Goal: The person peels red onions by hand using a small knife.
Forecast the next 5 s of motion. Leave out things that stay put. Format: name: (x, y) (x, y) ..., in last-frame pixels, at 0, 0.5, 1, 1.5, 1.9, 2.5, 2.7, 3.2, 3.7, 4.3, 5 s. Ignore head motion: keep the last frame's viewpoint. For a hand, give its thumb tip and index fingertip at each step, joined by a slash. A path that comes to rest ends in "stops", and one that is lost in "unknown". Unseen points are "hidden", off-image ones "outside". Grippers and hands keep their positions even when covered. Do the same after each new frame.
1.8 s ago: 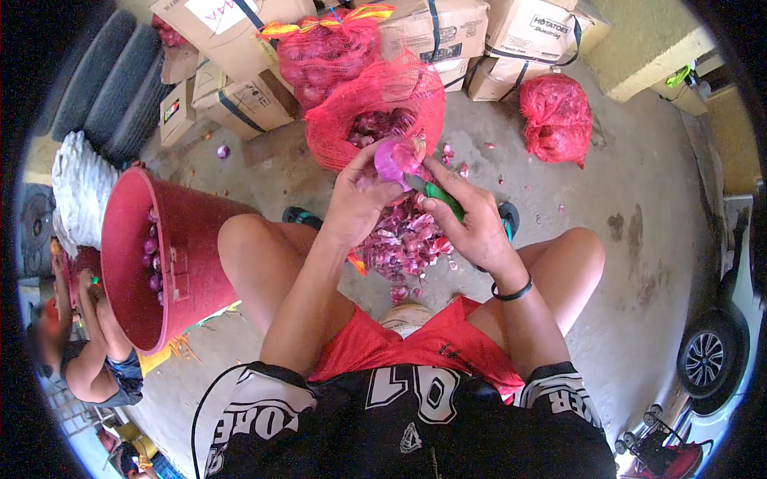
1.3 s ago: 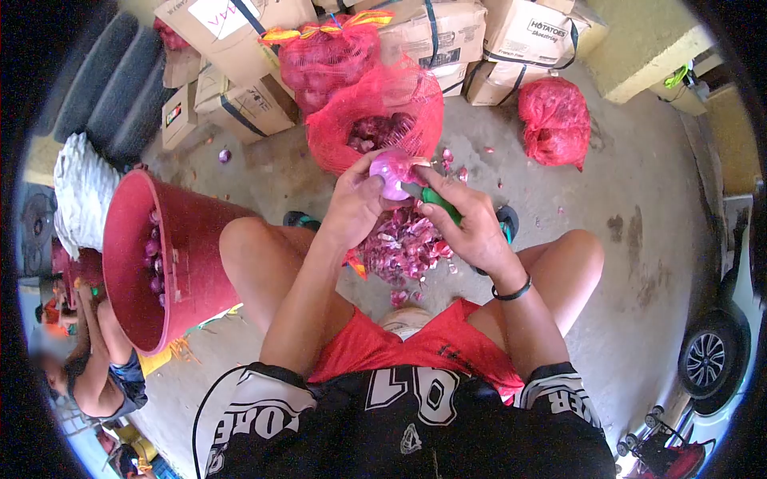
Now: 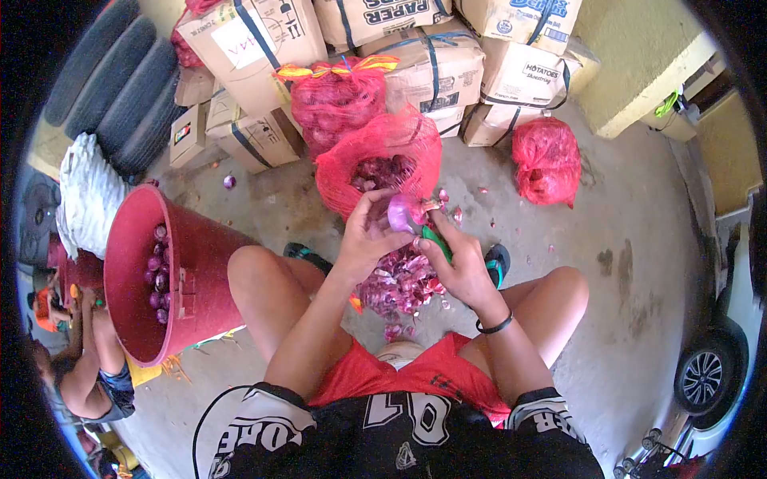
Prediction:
green-handled knife: (433, 237) (443, 224) (437, 247) (431, 265) (442, 257) (449, 252) (453, 256) (443, 248) (422, 251) (409, 265) (416, 248)
red onion: (405, 212) (409, 236) (345, 201) hidden hidden hidden hidden hidden hidden hidden hidden
red onion: hidden hidden hidden hidden hidden hidden hidden (387, 174) (383, 236) (384, 242) (391, 243)
left hand: (409, 237)/(394, 192) (408, 254)/(402, 220) (348, 217)/(333, 177) (292, 216)/(314, 198) (354, 199)/(352, 185) (378, 185)/(371, 177) (381, 198)/(375, 195) (389, 187)/(388, 160) (390, 258)/(381, 214) (392, 263)/(382, 221) (395, 261)/(388, 227)
right hand: (423, 246)/(433, 212) (438, 239)/(440, 212) (437, 277)/(428, 255) (425, 277)/(426, 249) (434, 266)/(434, 243) (443, 262)/(445, 234) (445, 267)/(447, 240) (434, 259)/(438, 231) (424, 265)/(423, 232) (403, 274)/(409, 231) (414, 256)/(413, 231)

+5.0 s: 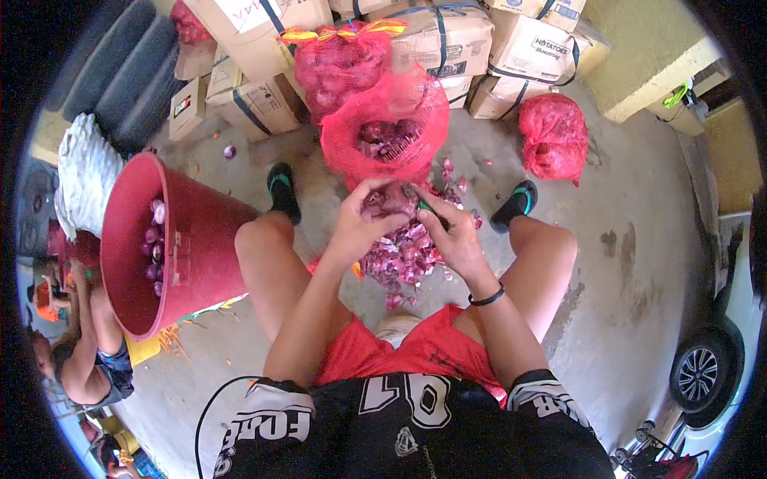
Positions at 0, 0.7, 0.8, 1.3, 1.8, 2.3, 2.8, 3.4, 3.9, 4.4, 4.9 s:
green-handled knife: (423, 205) (454, 213) (453, 212) (408, 214) (408, 211) (433, 226) (421, 208) (435, 205) (415, 217) (441, 201) (461, 219)
red onion: (397, 200) (395, 208) (393, 206) (381, 192) (385, 194) (381, 190) (379, 192) (389, 202) (386, 198) (399, 202) (394, 197)
left hand: (400, 218)/(393, 183) (396, 223)/(397, 189) (393, 224)/(395, 186) (389, 203)/(374, 177) (395, 208)/(376, 178) (382, 202)/(376, 168) (379, 200)/(373, 169) (394, 210)/(389, 181) (397, 211)/(387, 180) (396, 218)/(394, 182) (391, 206)/(384, 176)
right hand: (421, 213)/(420, 187) (453, 188)/(438, 176) (454, 186)/(441, 176) (403, 223)/(413, 185) (409, 218)/(408, 188) (434, 212)/(422, 188) (418, 218)/(426, 184) (431, 210)/(439, 180) (414, 230)/(413, 193) (441, 206)/(437, 185) (466, 195)/(460, 172)

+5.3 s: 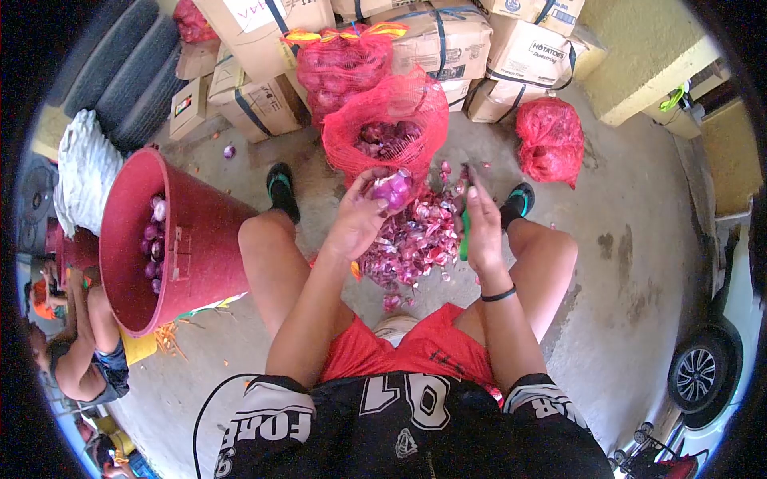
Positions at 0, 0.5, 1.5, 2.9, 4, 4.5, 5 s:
green-handled knife: (465, 216) (421, 211) (417, 215) (409, 214) (446, 190) (454, 214) (458, 211)
red onion: (392, 189) (388, 196) (391, 193) (388, 199) (383, 196) (146, 168) hidden
left hand: (386, 202)/(385, 171) (402, 207)/(387, 176) (389, 196)/(384, 179) (381, 189)/(384, 185) (364, 184)/(388, 178) (147, 167)/(160, 144) (378, 201)/(390, 176)
right hand: (469, 189)/(466, 169) (415, 219)/(417, 184) (410, 223)/(417, 183) (404, 227)/(407, 185) (442, 200)/(446, 177) (447, 218)/(448, 197) (449, 214)/(458, 212)

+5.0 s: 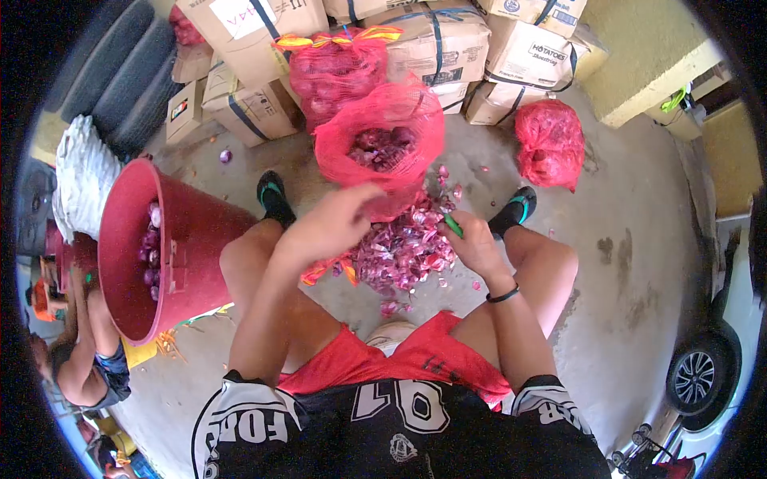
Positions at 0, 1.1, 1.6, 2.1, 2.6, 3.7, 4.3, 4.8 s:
green-handled knife: (452, 224) (457, 216) (464, 232) (398, 232) (400, 234) (416, 251) (448, 235) outside
red onion: hidden (354, 125) (360, 204) (375, 219) (378, 218) (379, 219) (369, 215) (370, 203)
left hand: (369, 219)/(380, 192) (329, 118)/(335, 116) (349, 211)/(349, 186) (382, 234)/(372, 203) (385, 232)/(371, 201) (382, 225)/(380, 201) (362, 222)/(363, 196) (361, 205)/(360, 189)
right hand: (443, 227)/(452, 224) (444, 215)/(449, 209) (463, 213)/(464, 189) (395, 241)/(404, 200) (398, 244)/(407, 203) (414, 236)/(399, 221) (436, 239)/(450, 234) outside

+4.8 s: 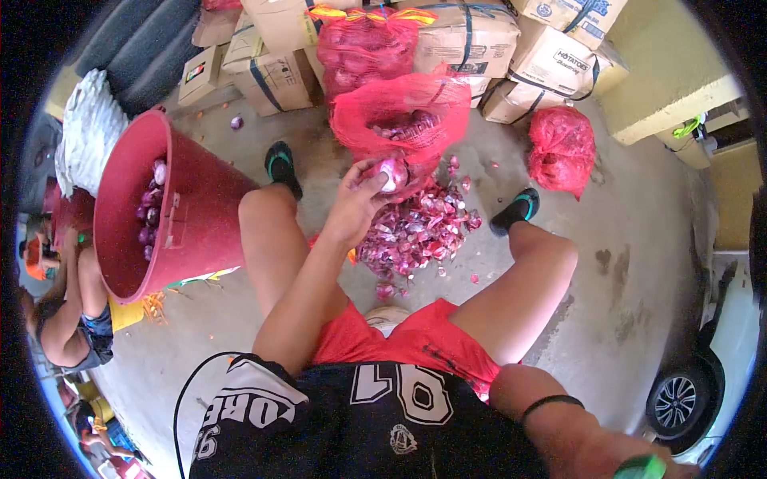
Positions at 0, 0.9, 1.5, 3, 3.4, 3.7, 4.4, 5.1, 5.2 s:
green-handled knife: (641, 468) (461, 189) (417, 200) (450, 201) (445, 205) (457, 198) (469, 196) (498, 193) (507, 192)
red onion: (389, 175) (408, 190) (397, 182) (394, 185) (405, 198) (413, 203) (424, 213) stops
left hand: (381, 175)/(381, 160) (406, 197)/(399, 171) (402, 191)/(390, 169) (388, 183)/(392, 165) (408, 207)/(408, 179) (415, 223)/(417, 184) (421, 230)/(425, 194) (415, 225)/(426, 190) (414, 226)/(422, 192)
right hand: outside (458, 194)/(469, 166) (418, 212)/(422, 177) (438, 208)/(454, 178) (432, 204)/(440, 191) (436, 203)/(442, 199) (448, 192)/(455, 193) (480, 181)/(476, 183) (490, 180)/(483, 182)

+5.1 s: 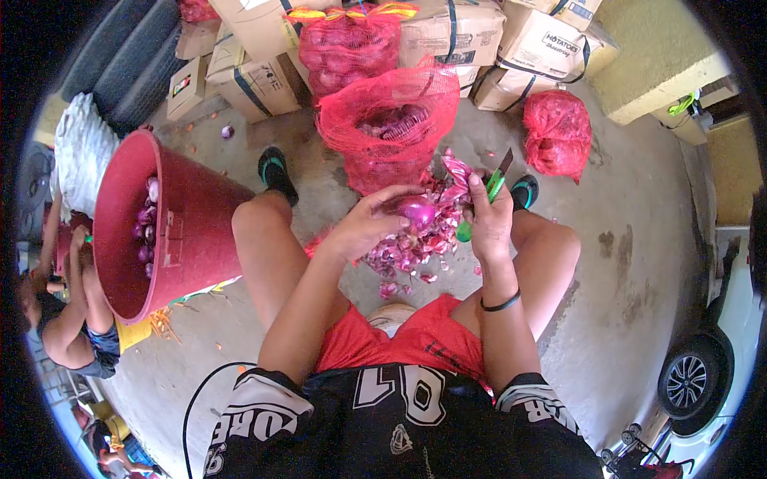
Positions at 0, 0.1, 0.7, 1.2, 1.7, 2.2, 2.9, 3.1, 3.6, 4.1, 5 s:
green-handled knife: (494, 186) (502, 184) (507, 189) (467, 195) (453, 197) (409, 202) (424, 202) (425, 204) (427, 210) (428, 214) (432, 192)
red onion: (416, 212) (415, 212) (397, 188) (391, 190) (390, 189) (386, 186) (378, 186) (235, 131) hidden hidden hidden
left hand: (409, 226)/(418, 188) (409, 226)/(415, 190) (388, 197)/(389, 170) (385, 206)/(382, 170) (385, 201)/(382, 172) (394, 199)/(384, 173) (378, 194)/(368, 170) (207, 146)/(221, 124) (383, 103)/(386, 99) (401, 154)/(404, 152) (384, 126)/(385, 102)
right hand: (474, 175)/(470, 177) (484, 173)/(478, 175) (486, 182)/(487, 179) (449, 194)/(456, 183) (439, 198)/(447, 179) (412, 213)/(419, 182) (423, 216)/(425, 194) (437, 232)/(430, 207) (429, 230)/(412, 210) (434, 227)/(434, 215) (429, 203)/(430, 183)

